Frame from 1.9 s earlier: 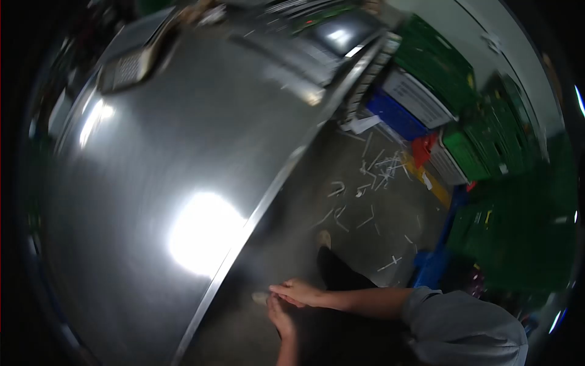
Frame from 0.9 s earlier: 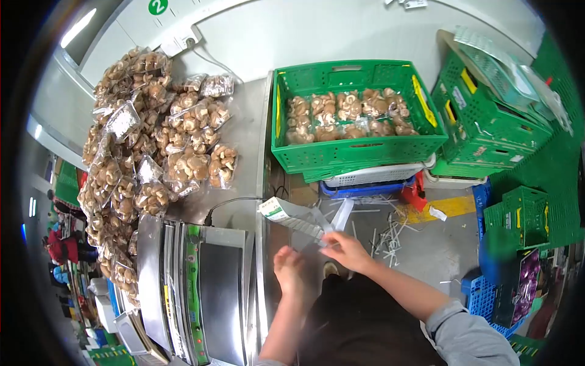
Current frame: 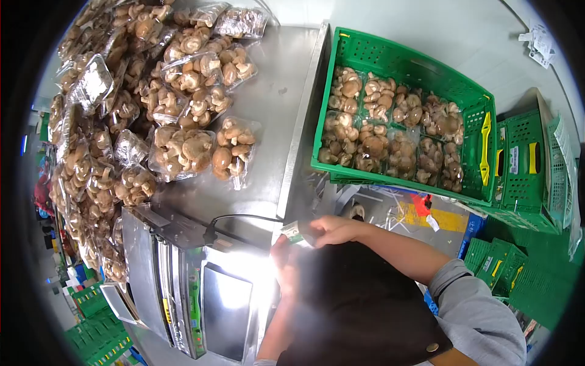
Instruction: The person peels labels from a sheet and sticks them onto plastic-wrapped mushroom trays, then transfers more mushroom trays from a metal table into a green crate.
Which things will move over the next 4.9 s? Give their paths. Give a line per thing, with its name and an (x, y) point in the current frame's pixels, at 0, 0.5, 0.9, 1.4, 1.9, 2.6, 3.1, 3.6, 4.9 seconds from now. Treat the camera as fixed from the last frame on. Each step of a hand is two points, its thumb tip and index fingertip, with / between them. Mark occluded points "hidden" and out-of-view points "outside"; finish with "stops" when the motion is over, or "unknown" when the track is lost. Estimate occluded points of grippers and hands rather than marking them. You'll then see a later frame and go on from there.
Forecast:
strip of product labels: (296, 234) (298, 247) (334, 234) (337, 235) (352, 230) (355, 238) (352, 240) (357, 243) (370, 237)
left hand: (296, 249)/(285, 238) (301, 245)/(297, 239) (353, 215)/(349, 211) (352, 198)/(353, 196) (375, 190)/(376, 191) (386, 196)/(386, 192) (390, 212)/(389, 210) (428, 182)/(421, 177) (421, 199)/(417, 198)
right hand: (315, 245)/(307, 235) (299, 239)/(300, 232) (363, 196)/(362, 191) (345, 134)/(350, 124) (392, 176)/(391, 169) (418, 171)/(409, 164) (414, 146)/(416, 142) (444, 178)/(439, 166) (451, 158)/(447, 149)

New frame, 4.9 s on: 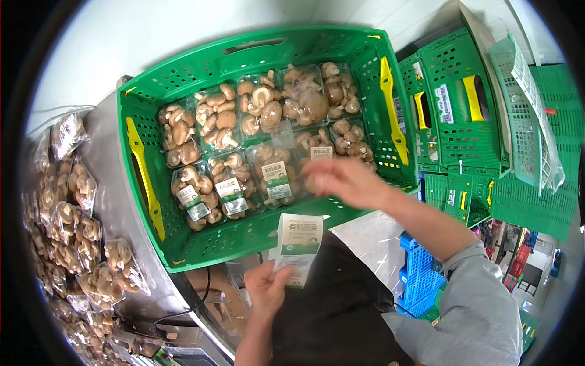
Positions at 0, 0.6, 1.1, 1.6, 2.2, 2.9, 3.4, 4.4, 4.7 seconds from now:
strip of product labels: (298, 249) (308, 266) (302, 249) (302, 247) (309, 247) (317, 237) (302, 210) (289, 225) (277, 220)
left hand: (287, 266)/(285, 262) (303, 263)/(301, 266) (296, 251)/(296, 246) (298, 248)/(298, 247) (302, 262)/(301, 259) (309, 235)/(304, 227) (296, 231)/(295, 235) (280, 234)/(281, 229) (278, 230)/(276, 216)
right hand: (317, 189)/(312, 169) (338, 201)/(335, 192) (312, 254)/(310, 238) (314, 255)/(314, 240) (365, 147)/(367, 137) (326, 225)/(318, 215) (345, 90)/(345, 71) (288, 208)/(285, 201) (285, 225)/(275, 202)

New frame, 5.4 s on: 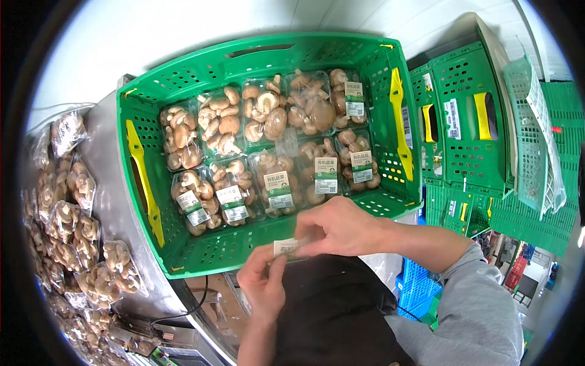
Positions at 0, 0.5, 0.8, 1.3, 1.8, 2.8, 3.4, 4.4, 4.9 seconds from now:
strip of product labels: (289, 249) (297, 244) (284, 237) (266, 245) (241, 250) (190, 251) (202, 254) (169, 287) (158, 340)
white and green product label: hidden (297, 196) (309, 108) stops
left hand: (283, 256)/(282, 251) (295, 256)/(294, 252) (283, 256)/(282, 246) (268, 263)/(266, 252) (248, 247)/(250, 246) (219, 258)/(220, 253) (228, 277)/(223, 270) (198, 302)/(202, 303) (209, 325)/(195, 312)
right hand: (301, 256)/(304, 236) (307, 192)/(316, 183) (311, 103)/(316, 97) (288, 158)/(285, 128) (259, 233)/(253, 219) (214, 231)/(217, 220) (203, 196)/(203, 174) (170, 150)/(166, 119) (190, 317)/(186, 307)

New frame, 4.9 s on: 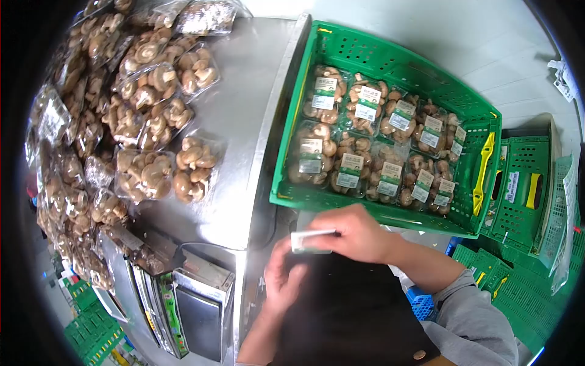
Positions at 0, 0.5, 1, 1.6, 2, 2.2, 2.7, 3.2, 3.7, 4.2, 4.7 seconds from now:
strip of product labels: (313, 242) (275, 263) (258, 251) hidden hidden hidden hidden hidden (261, 242) stops
sheet of small green stickers: (567, 209) (567, 209) (567, 209) (571, 196) (575, 189) hidden (418, 220) (405, 221) (391, 233) (385, 224) (393, 236)
left hand: (304, 263)/(296, 244) (266, 264)/(268, 268) (276, 284)/(254, 265) (403, 249)/(407, 232) (477, 261)/(480, 241) (494, 252)/(524, 188) (447, 243)/(455, 191) (400, 210)/(399, 186) (385, 210)/(380, 206) (390, 210)/(389, 204) (384, 211)/(382, 205)
right hand: (313, 240)/(310, 230) (267, 257)/(264, 248) (253, 237)/(264, 233) unknown

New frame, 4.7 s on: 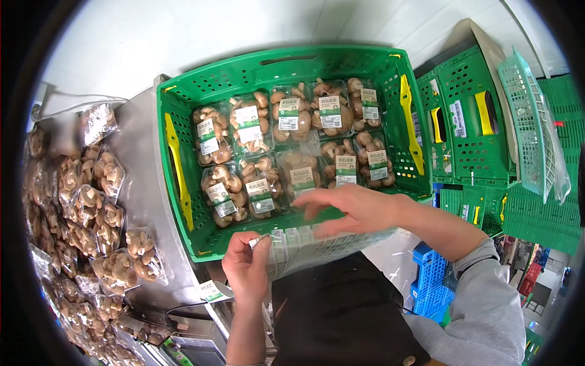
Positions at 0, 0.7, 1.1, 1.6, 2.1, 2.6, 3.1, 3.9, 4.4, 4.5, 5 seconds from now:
sheet of small green stickers: (315, 247) (300, 249) (322, 243) (317, 247) (313, 252) (304, 257) (285, 261) (257, 272) (256, 277) (251, 276) (244, 274)
left hand: (268, 243)/(260, 240) (276, 229)/(272, 228) (294, 239)/(290, 236) (290, 245)/(286, 241) (287, 251)/(283, 246) (283, 258)/(279, 254) (268, 261)/(264, 255) (234, 256)/(246, 254) (231, 270)/(240, 273) (228, 272)/(237, 275) (217, 271)/(228, 275)
right hand: (318, 233)/(301, 209) (299, 232)/(305, 222) (380, 159)/(384, 161) (365, 162)/(374, 156) (374, 164)/(380, 158) (312, 176)/(316, 161) (257, 196)/(257, 180) (253, 254)/(252, 248) (219, 194)/(231, 186) (215, 177)/(227, 171) (207, 131)/(206, 113)

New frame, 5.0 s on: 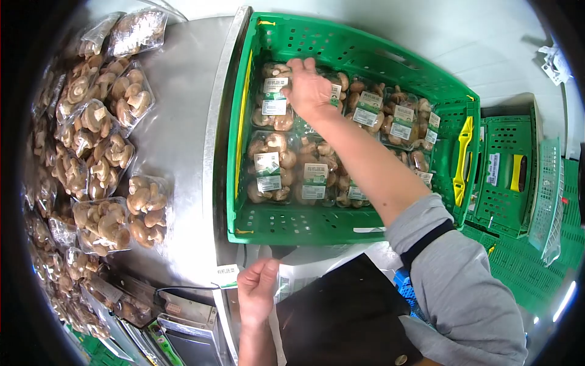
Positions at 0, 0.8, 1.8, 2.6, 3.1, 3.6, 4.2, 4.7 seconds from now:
sheet of small green stickers: (306, 270) (316, 285) (398, 271) (406, 270) (414, 272) (399, 251) (403, 243) (398, 245)
left hand: (271, 262)/(283, 268) (274, 271)/(286, 274) (349, 268)/(354, 251) (374, 263)/(371, 259) (382, 262)/(376, 259) (367, 242)/(362, 243) (368, 239)/(361, 239) (361, 242)/(354, 241)
right hand: (284, 90)/(292, 70) (362, 277)/(343, 250) (436, 246)/(439, 233) (419, 246)/(418, 236) (411, 249)/(413, 234) (466, 148)/(462, 152) (430, 116)/(432, 123) (388, 105)/(394, 100)

